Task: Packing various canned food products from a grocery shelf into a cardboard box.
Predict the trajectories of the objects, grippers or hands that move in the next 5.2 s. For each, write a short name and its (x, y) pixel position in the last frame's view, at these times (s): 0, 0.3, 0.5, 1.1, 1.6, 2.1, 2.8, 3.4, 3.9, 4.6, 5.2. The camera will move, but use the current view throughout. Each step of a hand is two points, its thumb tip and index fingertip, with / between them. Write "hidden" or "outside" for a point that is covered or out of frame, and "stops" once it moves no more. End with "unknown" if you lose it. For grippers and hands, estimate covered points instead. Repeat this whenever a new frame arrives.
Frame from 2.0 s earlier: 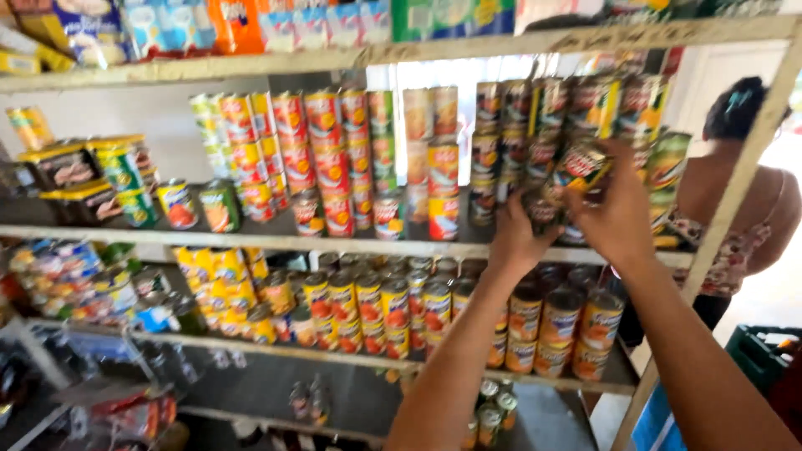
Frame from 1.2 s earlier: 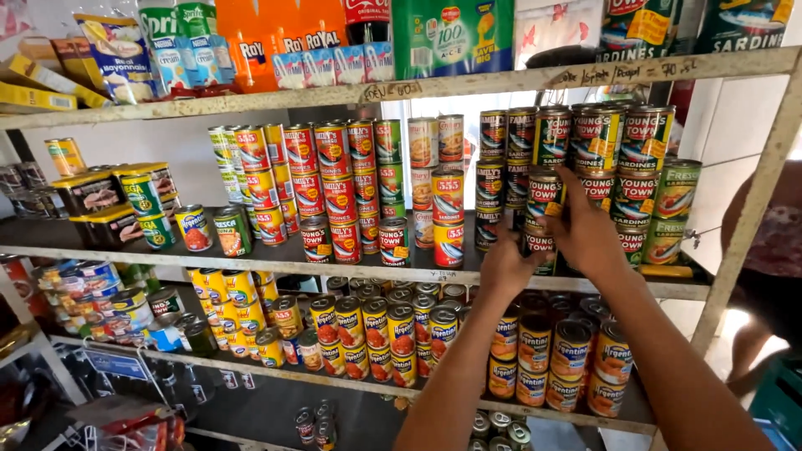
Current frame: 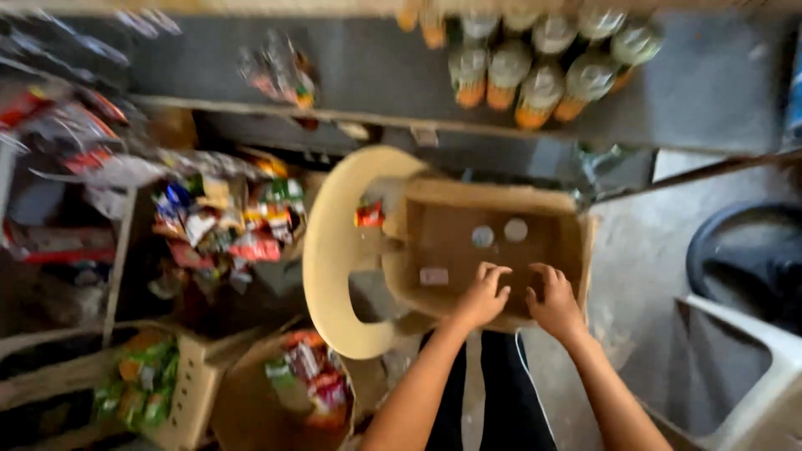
white Century tuna can: (482, 237) (482, 237) (482, 237) (464, 283) (497, 251) hidden hidden hidden hidden hidden hidden
left hand: (509, 286)/(509, 268) (484, 276)/(485, 271) (474, 268)/(475, 264) (443, 270)/(466, 273) (485, 242)/(496, 227) unknown
right hand: (532, 289)/(535, 266) (500, 286)/(507, 251) (494, 244)/(484, 218) (475, 268)/(467, 253) (510, 285)/(512, 219) unknown

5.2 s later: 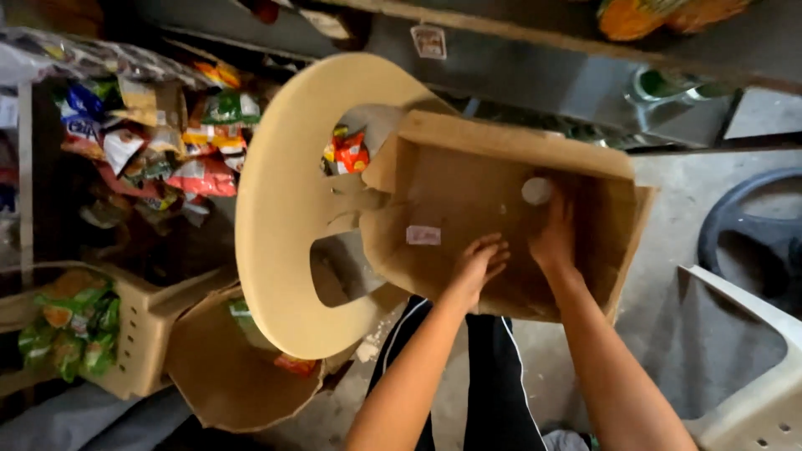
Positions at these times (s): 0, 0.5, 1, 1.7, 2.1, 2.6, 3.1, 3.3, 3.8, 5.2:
green Young's Town sardine can: (536, 190) (513, 248) (687, 286) hidden hidden hidden hidden hidden hidden hidden
left hand: (492, 243)/(499, 233) (472, 246)/(479, 246) (641, 288)/(655, 249) unknown
right hand: (530, 222)/(550, 178) (541, 237)/(524, 228) (669, 300)/(670, 233) unknown

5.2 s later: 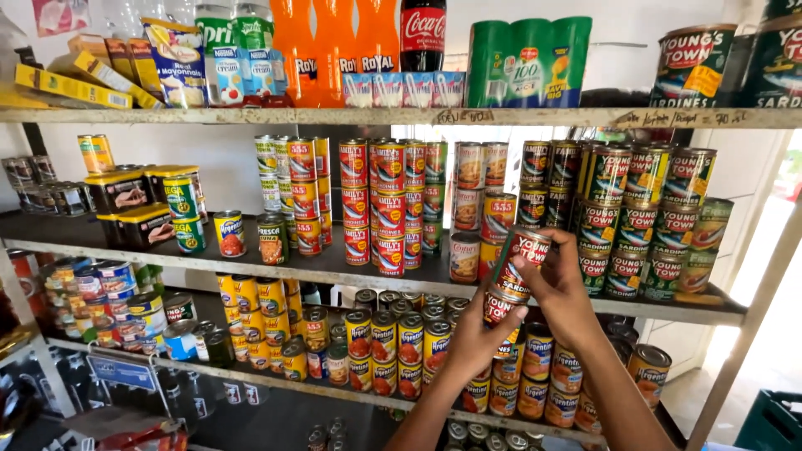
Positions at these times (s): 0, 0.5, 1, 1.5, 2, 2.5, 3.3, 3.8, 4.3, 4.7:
red Young's Town sardine can: (504, 304) (516, 302) (553, 268) (548, 269) (547, 269) (545, 268) (544, 268) (542, 266) (543, 265) (547, 261)
red Young's Town sardine can: (525, 259) (540, 255) (566, 223) (550, 228) stops
left hand: (523, 310)/(503, 270) (540, 309)/(516, 264) (574, 269)/(552, 236) (568, 267)/(542, 233) (568, 271)/(545, 238) (566, 271)/(539, 239) (564, 264)/(534, 228) (554, 260)/(533, 231) (557, 255)/(537, 234) (559, 260)/(536, 237)
right hand: (519, 262)/(537, 236) (537, 255)/(548, 229) (560, 219)/(573, 197) (549, 226)/(556, 198) (549, 222)/(550, 202) (555, 214)/(556, 205) (564, 226)/(555, 200) (563, 292)/(558, 278) (548, 301)/(545, 287) (542, 319)/(542, 308)

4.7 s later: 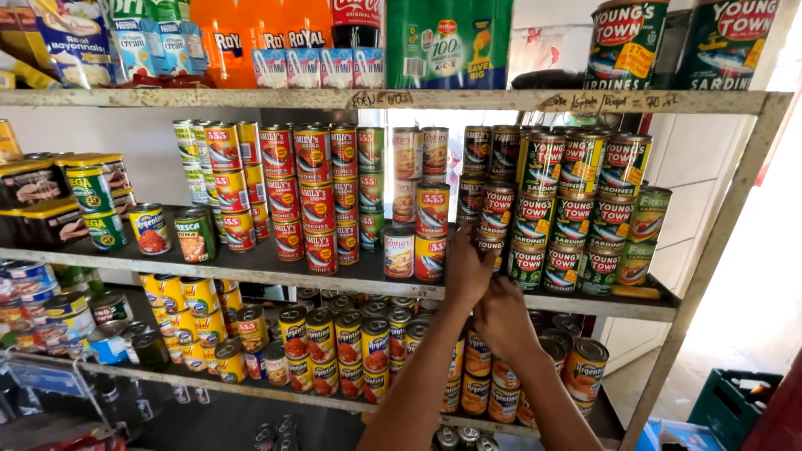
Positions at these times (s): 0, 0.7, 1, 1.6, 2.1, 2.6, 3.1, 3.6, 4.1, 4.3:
red Young's Town sardine can: (490, 252) hidden hidden hidden hidden hidden hidden hidden (508, 268) (508, 268)
green and orange tuna can: hidden hidden (445, 435) (445, 435) outside outside outside outside stops
orange Argentina meat can: (585, 365) (585, 365) (585, 365) (585, 365) (585, 365) (585, 365) (585, 365) (585, 365) (585, 365) (609, 381)
left hand: (497, 251)/(475, 227) outside outside outside outside outside outside outside outside/(572, 435) (620, 444)/(606, 407)
right hand: (479, 312)/(480, 301) outside outside outside outside outside outside outside outside/(613, 424) (616, 404)/(649, 373)

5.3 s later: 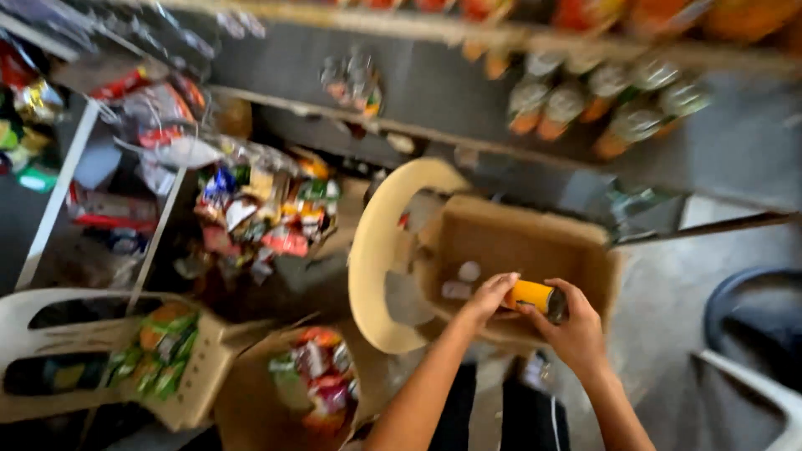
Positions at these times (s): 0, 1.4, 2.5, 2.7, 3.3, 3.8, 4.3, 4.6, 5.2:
orange Argentina meat can: (534, 299) (481, 232) (484, 254) stops
orange Argentina meat can: hidden hidden outside outside (546, 300) (509, 243) (517, 251) stops
left hand: (512, 274)/(519, 279) (473, 258)/(478, 234) outside outside (499, 304)/(500, 295) (488, 289)/(496, 266) (491, 280)/(499, 245) (521, 291)/(530, 242) outside
right hand: (526, 308)/(550, 282) (488, 256)/(495, 225) outside outside (536, 307)/(560, 280) (516, 254)/(523, 232) (503, 270)/(505, 246) (534, 276)/(535, 243) unknown

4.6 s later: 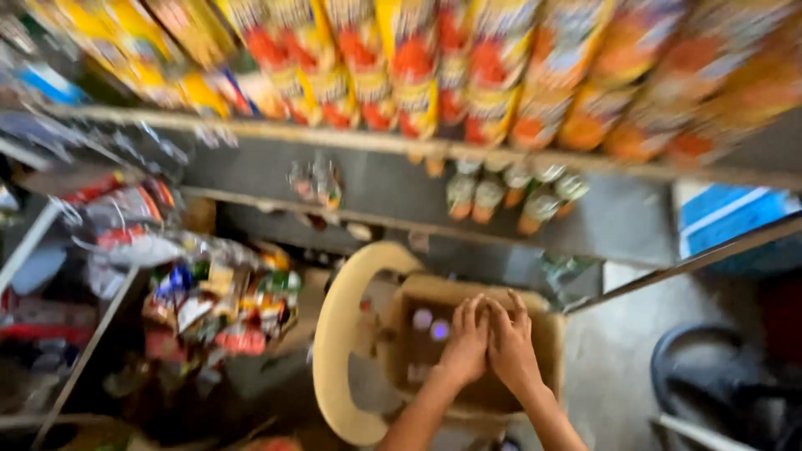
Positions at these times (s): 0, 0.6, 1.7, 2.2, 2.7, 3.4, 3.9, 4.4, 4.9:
green and orange tuna can: (422, 319) (422, 319) (422, 319) (422, 319) (438, 305) (428, 309) (432, 327) stops
orange Argentina meat can: (440, 331) (440, 331) (440, 331) (440, 331) (440, 331) (447, 309) (450, 328) stops
orange Argentina meat can: (480, 311) (480, 311) (480, 311) (480, 311) (480, 311) (472, 308) (470, 329) stops
orange Argentina meat can: hidden outside (524, 380) (504, 326) (498, 306) (488, 310) (489, 328) (489, 328) hidden
left hand: (486, 346)/(486, 301) (733, 216)/(722, 138) (497, 366)/(500, 357) (433, 321)/(453, 321) (440, 301)/(453, 298) (429, 303)/(450, 293) (436, 312)/(451, 301) (498, 359)/(498, 350) (627, 304)/(632, 281)
right hand: (494, 331)/(489, 300) outside (523, 384)/(536, 360) (504, 322)/(521, 314) (512, 299)/(525, 294) (507, 312)/(500, 303) (506, 323)/(497, 317) (502, 367)/(505, 349) (668, 335)/(693, 298)

